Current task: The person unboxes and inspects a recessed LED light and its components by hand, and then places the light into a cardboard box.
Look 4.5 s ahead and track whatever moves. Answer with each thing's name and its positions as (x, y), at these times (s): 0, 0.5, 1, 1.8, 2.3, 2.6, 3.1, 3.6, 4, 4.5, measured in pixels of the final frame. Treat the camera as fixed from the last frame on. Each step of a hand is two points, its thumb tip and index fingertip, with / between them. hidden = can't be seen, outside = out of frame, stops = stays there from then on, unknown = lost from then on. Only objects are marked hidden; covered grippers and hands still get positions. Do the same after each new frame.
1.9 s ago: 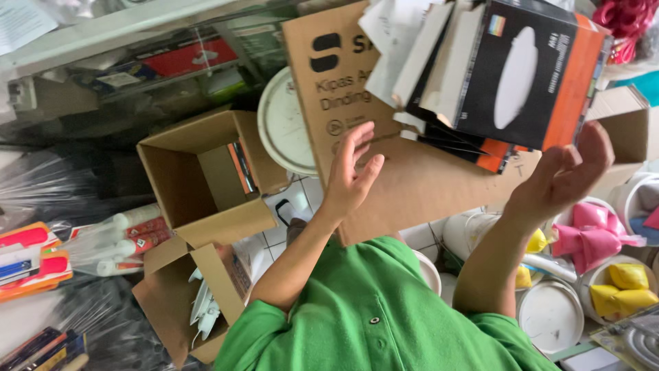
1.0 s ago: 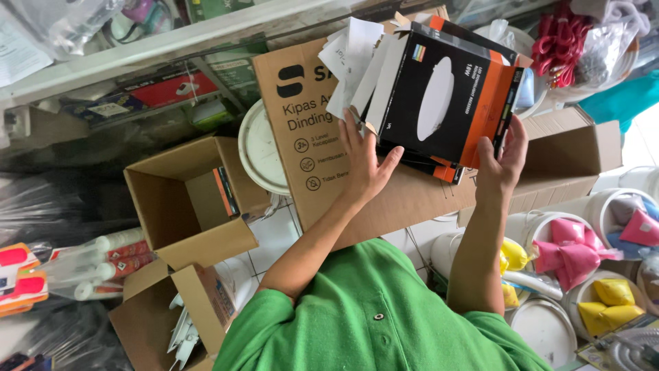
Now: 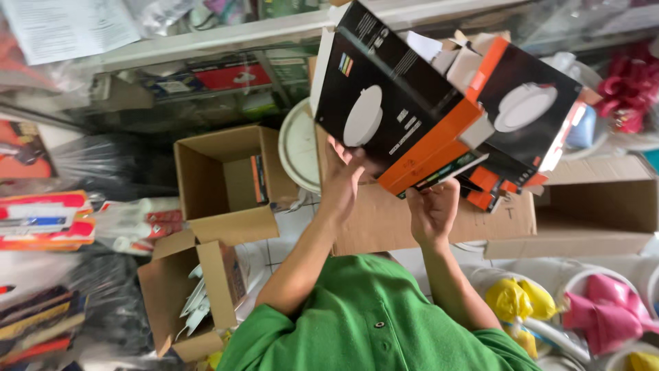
black and orange LED downlight box: (389, 105) (297, 138) (287, 152) (290, 149) (287, 169) (308, 176) (315, 180) (314, 173) (316, 176) (344, 169)
left hand: (360, 152)/(332, 129) (289, 169)/(290, 150) (287, 191)/(285, 160) (300, 186)/(256, 132) (264, 131)/(273, 115) (283, 139)/(293, 129) (297, 143)/(297, 141) (303, 152)/(301, 142) (305, 150)/(307, 147) (311, 164)/(291, 108)
right hand: (412, 191)/(429, 182) (356, 192)/(347, 192) (351, 178)/(385, 132) (359, 169)/(383, 143) (367, 183)/(384, 154) (383, 194)/(403, 166) (391, 200)/(409, 172) (387, 198)/(415, 169) (387, 197)/(412, 169) (391, 194)/(416, 170)

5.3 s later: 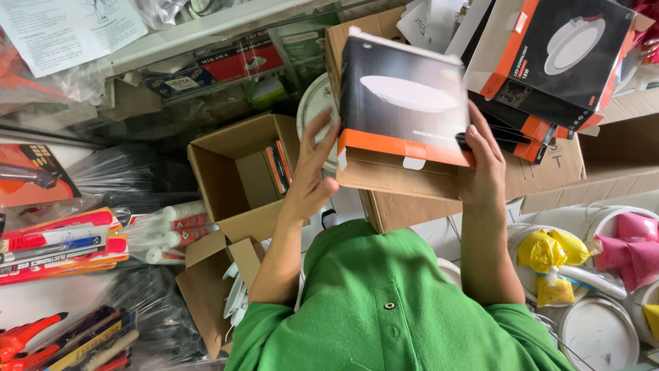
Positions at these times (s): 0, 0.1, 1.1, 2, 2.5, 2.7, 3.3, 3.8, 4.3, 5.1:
black and orange LED downlight box: (404, 111) (398, 115) (381, 97) (401, 137) (404, 146) (409, 153) (403, 155) (427, 130) (392, 119) (393, 128)
left hand: (333, 185)/(337, 121) (341, 197)/(334, 117) (427, 188)/(364, 121) (355, 149)/(320, 110) (353, 145)/(328, 124) (342, 162)/(320, 145) (320, 153)/(311, 134) (371, 152)/(355, 116) (342, 132)/(349, 120) (313, 151)/(307, 99)
right hand: (473, 130)/(467, 102) (482, 120)/(451, 104) (410, 153)/(436, 127) (443, 157)/(481, 128) (455, 161)/(467, 144) (481, 165)/(484, 152) (446, 169)/(501, 125) (482, 127)/(499, 100) (447, 152)/(464, 113) (428, 154)/(462, 124)

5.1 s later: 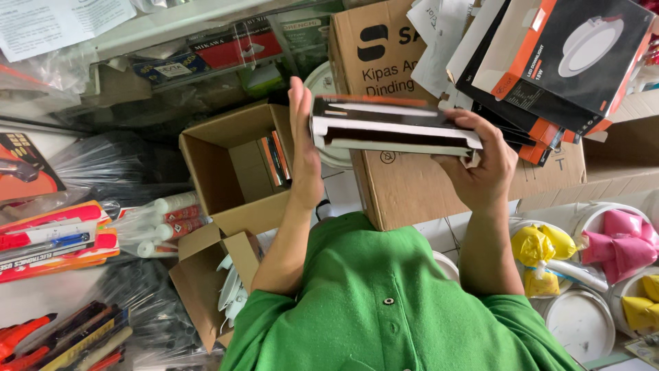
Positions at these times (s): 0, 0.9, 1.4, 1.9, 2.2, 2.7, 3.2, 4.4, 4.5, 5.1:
black and orange LED downlight box: (391, 126) (398, 125) (391, 127) (388, 125) (389, 129) (390, 129) (387, 129) (379, 131) (378, 132) (391, 138)
left hand: (308, 149)/(301, 94) (328, 129)/(328, 111) (309, 114)/(306, 112) (317, 118)/(312, 103) (327, 128)/(325, 111) (328, 129)/(326, 114) (303, 117)/(300, 113) (325, 119)/(310, 102) (327, 121)/(309, 100) (340, 135)/(324, 109)
right hand: (426, 151)/(462, 121) (458, 141)/(492, 117) (449, 150)/(485, 127) (448, 147)/(480, 123) (449, 144)/(479, 124) (450, 142)/(480, 122) (447, 144)/(480, 126) (439, 133)/(450, 119) (438, 133)/(448, 122) (445, 136)/(456, 115)

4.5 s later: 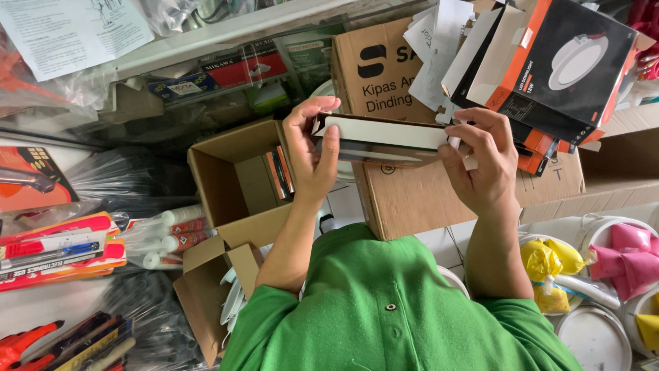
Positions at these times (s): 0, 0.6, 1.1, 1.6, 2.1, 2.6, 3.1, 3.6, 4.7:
black and orange LED downlight box: (384, 138) (397, 144) (397, 148) (399, 147) (397, 147) (398, 148) (400, 137) (405, 92) (411, 145)
left hand: (335, 127)/(319, 107) (347, 141)/(333, 117) (346, 145)/(326, 134) (349, 149)/(324, 132) (349, 149)/(333, 132) (330, 147)/(333, 135) (367, 136)/(314, 104) (390, 168)/(364, 131) (365, 154)/(349, 117)
right hand: (442, 140)/(451, 129) (448, 143)/(458, 123) (444, 153)/(460, 128) (450, 148)/(456, 130) (462, 157)/(457, 128) (462, 153)/(457, 129) (432, 164)/(464, 134) (395, 211)/(435, 150) (502, 156)/(486, 152)

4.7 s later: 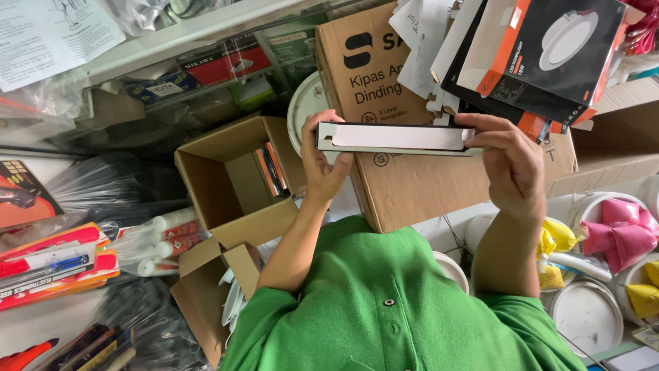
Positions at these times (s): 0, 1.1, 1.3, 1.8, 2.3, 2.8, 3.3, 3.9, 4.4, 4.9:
black and orange LED downlight box: (396, 138) (393, 145) (393, 146) (393, 138) (404, 126) (408, 127) (400, 127) (398, 132) stops
left hand: (351, 150)/(331, 113) (351, 155)/(343, 124) (350, 151)/(341, 121) (333, 140)/(327, 129) (338, 132)/(335, 119) (337, 133)/(335, 116) (336, 134)/(339, 120) (339, 132)/(333, 126) (333, 132)/(343, 123) (344, 139)/(344, 124)
right hand: (488, 143)/(472, 140) (433, 162)/(433, 140) (438, 152)/(435, 138) (442, 128)/(441, 121) (516, 118)/(507, 107) (462, 144)/(484, 120) (469, 125)/(463, 122) (466, 123)/(477, 110) (459, 130)/(456, 117) (448, 140)/(452, 113)

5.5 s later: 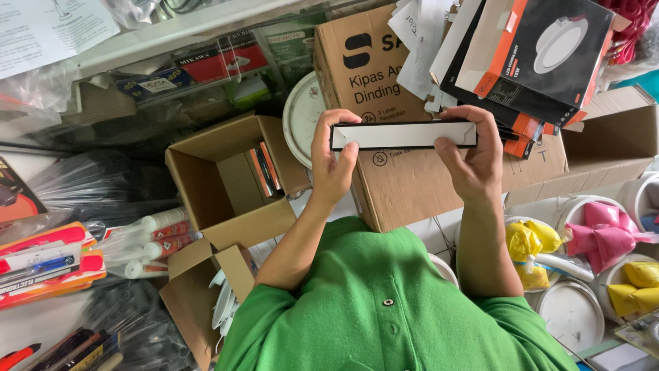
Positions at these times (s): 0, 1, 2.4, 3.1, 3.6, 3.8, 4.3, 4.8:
left hand: (351, 146)/(353, 123) (351, 146)/(351, 116) (353, 148)/(334, 129) (351, 167)/(360, 161) (355, 159)/(357, 156) (350, 149)/(353, 146) (353, 150)/(353, 143) (346, 136)/(342, 115)
right hand: (441, 140)/(452, 113) (446, 140)/(476, 112) (465, 121)/(462, 121) (462, 143)/(460, 124) (458, 141)/(460, 115) (467, 147)/(471, 127) (466, 140)/(468, 132) (464, 144)/(476, 125)

